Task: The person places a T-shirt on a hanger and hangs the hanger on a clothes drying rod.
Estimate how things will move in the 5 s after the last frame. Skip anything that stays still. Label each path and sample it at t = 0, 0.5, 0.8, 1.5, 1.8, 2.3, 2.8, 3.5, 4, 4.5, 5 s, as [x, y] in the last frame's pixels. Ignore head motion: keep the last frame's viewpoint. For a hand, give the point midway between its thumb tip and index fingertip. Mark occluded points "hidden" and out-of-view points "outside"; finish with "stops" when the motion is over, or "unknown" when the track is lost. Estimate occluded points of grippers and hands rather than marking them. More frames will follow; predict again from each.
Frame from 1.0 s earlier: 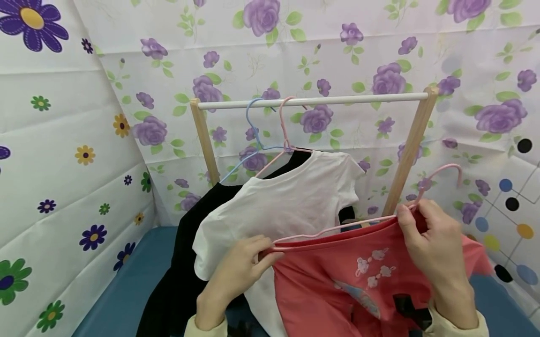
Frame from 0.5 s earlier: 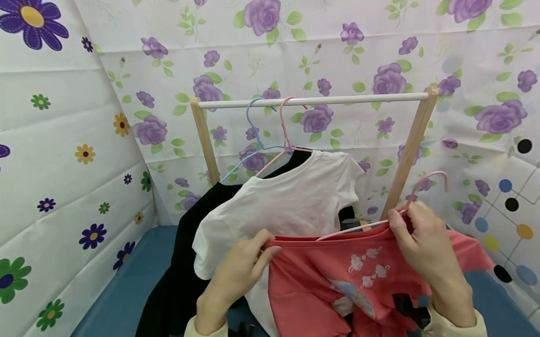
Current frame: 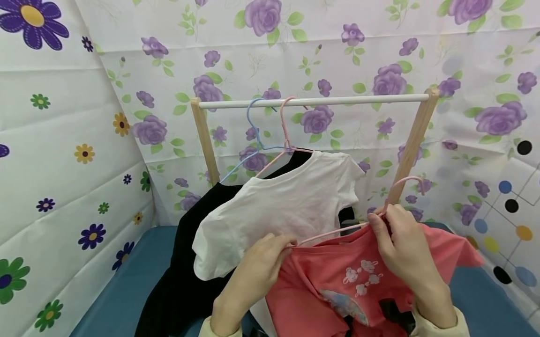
coral red printed T-shirt: [354, 286] [344, 285] [339, 286] [328, 288] [322, 288] [320, 284] [310, 278] [309, 273] [304, 269] [300, 278] [303, 276]
pink wire hanger: [381, 213] [361, 219] [354, 222] [342, 229] [340, 231] [320, 221] [300, 213] [284, 207] [270, 204] [277, 210] [284, 208]
left hand: [292, 246] [293, 245] [295, 244] [299, 247] [296, 245] [279, 237] [263, 233] [250, 231] [237, 229] [243, 231] [248, 230]
right hand: [364, 218] [344, 222] [338, 224] [325, 231] [326, 235] [346, 227] [355, 229] [374, 225] [388, 218] [383, 216] [357, 226]

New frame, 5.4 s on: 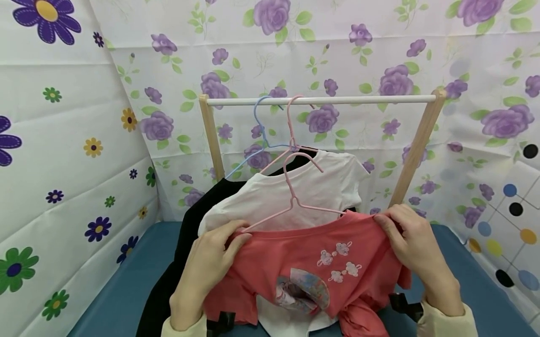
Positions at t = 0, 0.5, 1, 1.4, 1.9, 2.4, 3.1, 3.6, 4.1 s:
coral red printed T-shirt: [310, 271] [309, 265] [306, 261] [305, 259] [306, 256] [309, 250] [320, 223] [322, 221] [320, 227]
pink wire hanger: [295, 201] [293, 190] [286, 184] [281, 179] [283, 178] [291, 172] [308, 131] [321, 131] [319, 142]
left hand: [247, 229] [243, 226] [239, 221] [236, 220] [239, 219] [246, 213] [262, 175] [271, 173] [274, 178]
right hand: [370, 220] [382, 206] [393, 194] [398, 190] [389, 193] stops

